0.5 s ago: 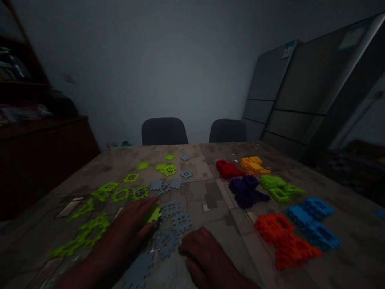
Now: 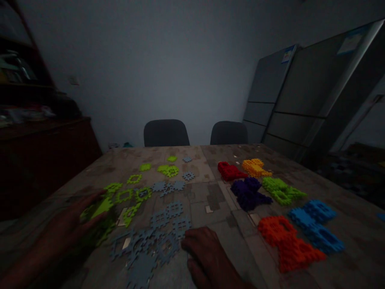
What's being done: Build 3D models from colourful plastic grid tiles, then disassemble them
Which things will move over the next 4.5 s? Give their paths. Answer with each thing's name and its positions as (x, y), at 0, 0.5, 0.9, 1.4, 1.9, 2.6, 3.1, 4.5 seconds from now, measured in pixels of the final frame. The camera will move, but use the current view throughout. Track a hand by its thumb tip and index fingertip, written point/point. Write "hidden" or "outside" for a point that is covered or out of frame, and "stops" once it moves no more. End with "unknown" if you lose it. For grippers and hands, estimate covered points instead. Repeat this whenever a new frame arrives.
solid green square tile: (102, 207) (109, 214) (100, 211) (107, 229) (110, 237) (105, 241) (101, 245) (109, 257)
left hand: (105, 210)/(106, 194) (112, 216)/(113, 199) (104, 214)/(106, 193) (100, 242)/(111, 204) (102, 228)/(117, 201) (112, 243)/(127, 209) (90, 257)/(112, 219) (90, 288)/(119, 237)
right hand: (193, 266)/(181, 245) (189, 274)/(175, 251) (188, 276)/(166, 257) (184, 267)/(165, 257) (184, 266)/(165, 258) (180, 257)/(166, 245) outside/(126, 280) (154, 207)/(150, 215)

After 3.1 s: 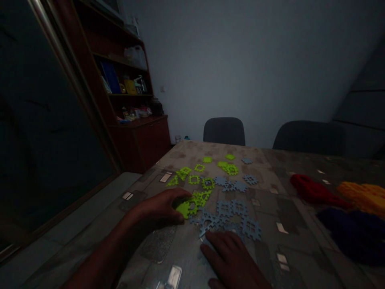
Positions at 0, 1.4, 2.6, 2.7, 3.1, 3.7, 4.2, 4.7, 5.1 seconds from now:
solid green square tile: (182, 210) (186, 222) (189, 215) (188, 214) (187, 210) (172, 188) (182, 177) (197, 197) (196, 222)
solid green square tile: (223, 165) (223, 165) (223, 165) (223, 165) (223, 165) (223, 165) (223, 165) (223, 165) (223, 195)
solid green square tile: (230, 157) (230, 157) (229, 155) (229, 156) (221, 159) (221, 167) (222, 177) stops
solid green square tile: (208, 160) (208, 160) (208, 160) (208, 160) (208, 160) (205, 159) (212, 184) stops
solid grey square tile: (247, 161) (247, 161) (247, 161) (247, 161) (247, 161) (247, 161) (240, 163) (239, 171) (237, 180)
left hand: (180, 216)/(190, 195) (180, 239)/(195, 211) (183, 229)/(195, 203) (182, 228)/(193, 201) (183, 221)/(192, 198) (175, 192)/(175, 181) (188, 180)/(184, 175) (199, 207)/(202, 190) (196, 237)/(201, 208)
right hand: (214, 283)/(200, 248) (220, 199)/(216, 204) (226, 162)/(226, 159) (226, 161)/(227, 157) (219, 170)/(219, 166) (204, 166)/(204, 161) (232, 161)/(232, 157) (226, 181)/(227, 177) (226, 203)/(225, 197)

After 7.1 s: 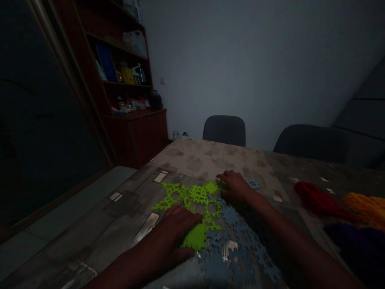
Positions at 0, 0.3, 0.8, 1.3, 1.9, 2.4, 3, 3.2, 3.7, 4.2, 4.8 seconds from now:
solid green square tile: (195, 236) (192, 238) (192, 233) (195, 234) (198, 235) (220, 251) outside outside hidden hidden hidden
solid green square tile: (221, 184) (237, 180) (211, 199) (190, 230) (190, 231) (194, 237) (186, 233) stops
solid green square tile: (211, 188) (211, 188) (211, 188) (211, 188) (207, 189) (219, 184) (235, 248) (208, 278) outside outside outside
left hand: (188, 252)/(204, 219) (185, 249)/(202, 219) (182, 248)/(198, 211) (179, 246)/(194, 205) (179, 245)/(197, 214) (188, 255)/(203, 218) outside/(200, 248) outside/(187, 259) outside/(172, 267) outside/(178, 268) outside/(189, 262)
right hand: (224, 190)/(217, 179) (239, 182)/(232, 172) (220, 205)/(209, 191) (204, 242)/(191, 220) (208, 193)/(206, 183) (216, 179)/(218, 174) (241, 231)/(231, 226) (215, 267)/(207, 256) outside outside (219, 215)/(208, 204)

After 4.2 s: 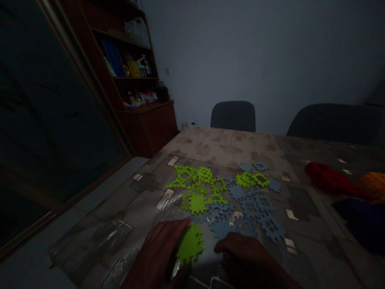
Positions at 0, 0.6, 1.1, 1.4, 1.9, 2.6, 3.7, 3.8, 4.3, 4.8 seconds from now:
solid green square tile: (197, 203) (197, 203) (197, 203) (197, 203) (197, 203) (197, 203) (181, 231) (181, 232) stops
solid green square tile: (190, 243) (195, 240) (186, 241) (187, 243) (187, 241) (182, 231) hidden hidden hidden hidden
green tile with arched opening: (218, 185) (218, 187) (221, 217) (222, 246) (226, 257) stops
left hand: (190, 261)/(191, 225) (195, 258)/(200, 222) (189, 257)/(192, 220) (189, 257)/(192, 220) (189, 253)/(195, 218) (183, 229)/(187, 206) (184, 247)/(182, 207) (183, 249)/(179, 208) (175, 250)/(176, 211) (175, 254)/(175, 212)
right hand: (227, 260)/(214, 257) (226, 192)/(216, 183) (224, 210)/(222, 216) (228, 250)/(220, 232) (221, 227)/(210, 220) (216, 199)/(215, 195) (204, 227)/(195, 209) (199, 243)/(188, 209) (189, 250)/(173, 215) (190, 258)/(173, 214)

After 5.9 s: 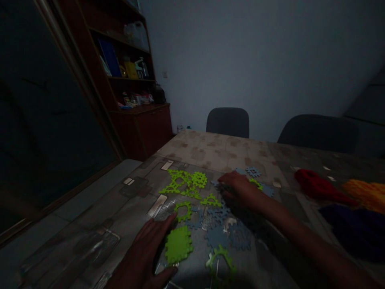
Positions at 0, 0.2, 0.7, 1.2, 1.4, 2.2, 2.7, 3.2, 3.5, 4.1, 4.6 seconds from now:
solid green square tile: (237, 186) (237, 186) (232, 184) (236, 185) (239, 187) (173, 247) (175, 247) (177, 248) (176, 249) (178, 251) (180, 252)
left hand: (169, 260)/(173, 219) (170, 262)/(174, 222) (176, 269)/(175, 222) (173, 271)/(173, 226) (171, 270)/(172, 228) (172, 275)/(170, 224) (170, 273)/(168, 232) (166, 271)/(167, 223) (161, 272)/(165, 222) (165, 273)/(172, 223) (171, 278)/(177, 232)
right hand: (225, 194)/(218, 187) (244, 183)/(238, 180) (233, 185)/(229, 184) (239, 190)/(231, 183) (240, 182)/(235, 182) (192, 248)/(184, 243) (190, 275)/(176, 228) (183, 276)/(170, 229) (181, 276)/(168, 234) (190, 274)/(175, 232) (190, 280)/(178, 235)

